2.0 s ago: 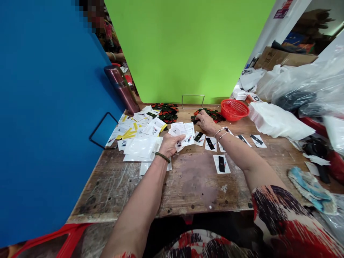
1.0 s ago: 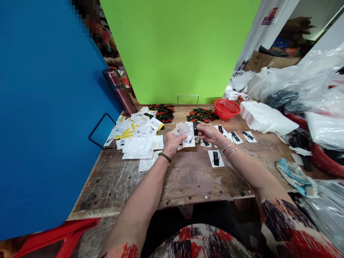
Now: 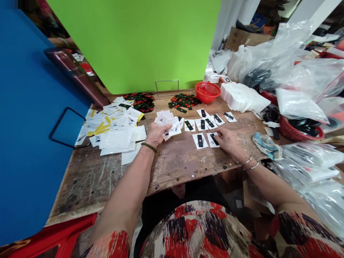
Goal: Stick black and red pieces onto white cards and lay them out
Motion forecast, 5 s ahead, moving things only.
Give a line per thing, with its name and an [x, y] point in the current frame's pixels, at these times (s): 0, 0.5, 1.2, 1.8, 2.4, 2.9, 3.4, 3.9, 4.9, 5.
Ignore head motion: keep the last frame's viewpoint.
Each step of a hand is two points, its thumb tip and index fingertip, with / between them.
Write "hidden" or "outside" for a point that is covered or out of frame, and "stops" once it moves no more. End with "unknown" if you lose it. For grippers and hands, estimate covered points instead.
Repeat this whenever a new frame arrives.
stack of white cards: [168, 123] [166, 122] [161, 120] [161, 120] [161, 121] [161, 121] [167, 121] [163, 119] [156, 117] [156, 118]
white card: hidden [175, 125] [211, 121] [224, 134] stops
black and red piece: hidden hidden hidden hidden [187, 102] [223, 118] [224, 126] [224, 134] stops
white card: hidden hidden hidden hidden hidden hidden hidden [176, 123] [187, 140] [187, 140]
left hand: [175, 125]/[169, 118] [174, 123]/[167, 118] [173, 123]/[165, 118] [171, 123]/[164, 118] [170, 122]/[164, 118] [170, 123]/[165, 118] [176, 123]/[170, 118] [173, 121]/[167, 118] [165, 118]/[160, 117] [165, 119]/[161, 118]
right hand: [217, 136]/[215, 134] [175, 123]/[178, 125] [211, 120]/[212, 124] [215, 123]/[215, 121] [191, 105]/[188, 105] [219, 122]/[218, 121] [202, 130]/[202, 127] [177, 120]/[182, 121] [184, 110]/[184, 110] [186, 109]/[185, 109]

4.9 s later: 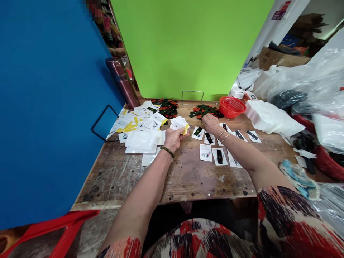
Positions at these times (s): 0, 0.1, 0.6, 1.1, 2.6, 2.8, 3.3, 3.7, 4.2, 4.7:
stack of white cards: [179, 125] [179, 125] [183, 128] [188, 129] [190, 133] [186, 131] stops
black and red piece: hidden [205, 118] [207, 152] stops
white card with yellow edge: hidden hidden hidden hidden [202, 133] [212, 131] [273, 140] [259, 151] hidden hidden
left hand: [188, 127]/[183, 126] [188, 128]/[184, 126] [191, 131]/[187, 126] [193, 131]/[189, 127] [195, 130]/[190, 128] [191, 129]/[186, 126] [188, 129]/[184, 125] stops
right hand: [205, 121]/[204, 121] [207, 121]/[206, 121] [210, 153]/[207, 154] [195, 131]/[197, 133] [204, 132]/[205, 134] [213, 128]/[217, 133] [274, 142]/[270, 143] [265, 162]/[254, 156] [216, 122]/[217, 122] [218, 120]/[216, 121]

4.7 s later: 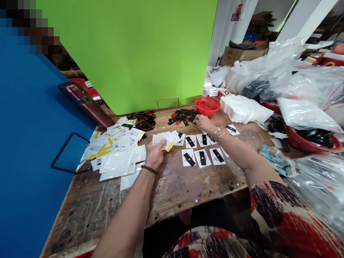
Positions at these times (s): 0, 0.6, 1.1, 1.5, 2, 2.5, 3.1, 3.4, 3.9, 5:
stack of white cards: [164, 140] [168, 140] [168, 141] [161, 141] [158, 140] stops
black and red piece: [193, 120] [238, 139] [238, 146] stops
white card: hidden hidden [182, 136] [198, 122] [174, 158] stops
black and red piece: hidden hidden hidden hidden hidden [186, 123] [185, 125] [176, 146] [171, 158] [171, 158]
white card: hidden hidden hidden hidden hidden hidden hidden hidden [162, 140] [175, 149]
left hand: [167, 139]/[163, 136] [172, 139]/[166, 136] [172, 139]/[167, 137] [167, 137]/[161, 135] [163, 137]/[158, 135] [162, 137]/[157, 135] [162, 138]/[157, 135] [162, 137]/[158, 135] [163, 137]/[157, 134] [159, 135]/[152, 136]
right hand: [197, 121]/[195, 122] [231, 140]/[232, 141] [184, 134]/[188, 137] [201, 120]/[202, 121] [175, 152]/[173, 152] [185, 124]/[188, 123] [189, 125]/[188, 124] [179, 142]/[178, 142] [163, 138]/[169, 140] [179, 151]/[180, 150]

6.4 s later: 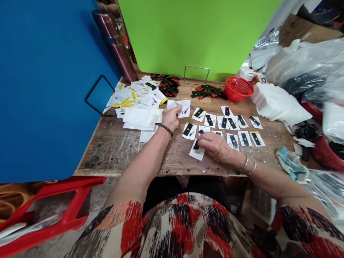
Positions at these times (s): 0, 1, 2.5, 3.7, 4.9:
black and red piece: hidden hidden [202, 98] [213, 156] [213, 155]
left hand: [185, 105]/[178, 103] [187, 105]/[179, 103] [184, 109]/[183, 106] [188, 110]/[185, 108] unknown
right hand: [202, 143]/[200, 149] [202, 131]/[205, 131] [206, 101]/[202, 100] [214, 154]/[209, 154] [237, 159]/[233, 156]

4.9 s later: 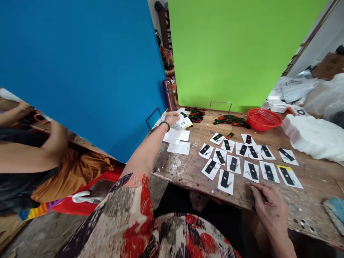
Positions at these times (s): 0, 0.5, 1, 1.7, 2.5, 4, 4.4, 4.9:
white card with black piece: [288, 156] [288, 156] [288, 156] [287, 154] [280, 152] [283, 155] stops
black and red piece: [230, 135] [230, 135] [230, 135] [230, 135] [230, 135] [230, 135] [230, 135] [234, 121]
right hand: [252, 187]/[250, 185] [252, 185]/[249, 185] [292, 196]/[287, 189] [293, 161]/[291, 156] [281, 156]/[281, 155] [236, 135]/[232, 131] [235, 135]/[232, 134] [234, 123]/[231, 121]

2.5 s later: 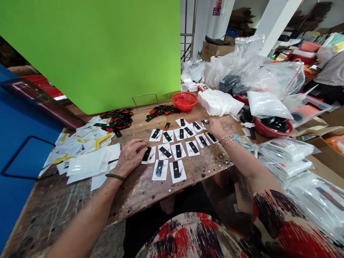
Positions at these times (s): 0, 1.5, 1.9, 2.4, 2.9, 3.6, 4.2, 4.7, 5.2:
black and red piece: [167, 126] [167, 126] [167, 127] [166, 112] hidden hidden hidden hidden hidden
left hand: [146, 147]/[147, 146] [143, 150]/[146, 150] [142, 151]/[146, 151] [143, 151]/[146, 151] [143, 150]/[146, 150] [143, 152]/[148, 150] [144, 148]/[150, 146] [154, 142]/[158, 133] [148, 159]/[152, 156]
right hand: [207, 125]/[207, 125] [173, 124]/[169, 123] [172, 125]/[169, 125] [166, 114]/[164, 112] [158, 128]/[155, 128] [161, 136]/[153, 139] [171, 136]/[166, 134] [170, 138]/[167, 135] [179, 153]/[175, 153]

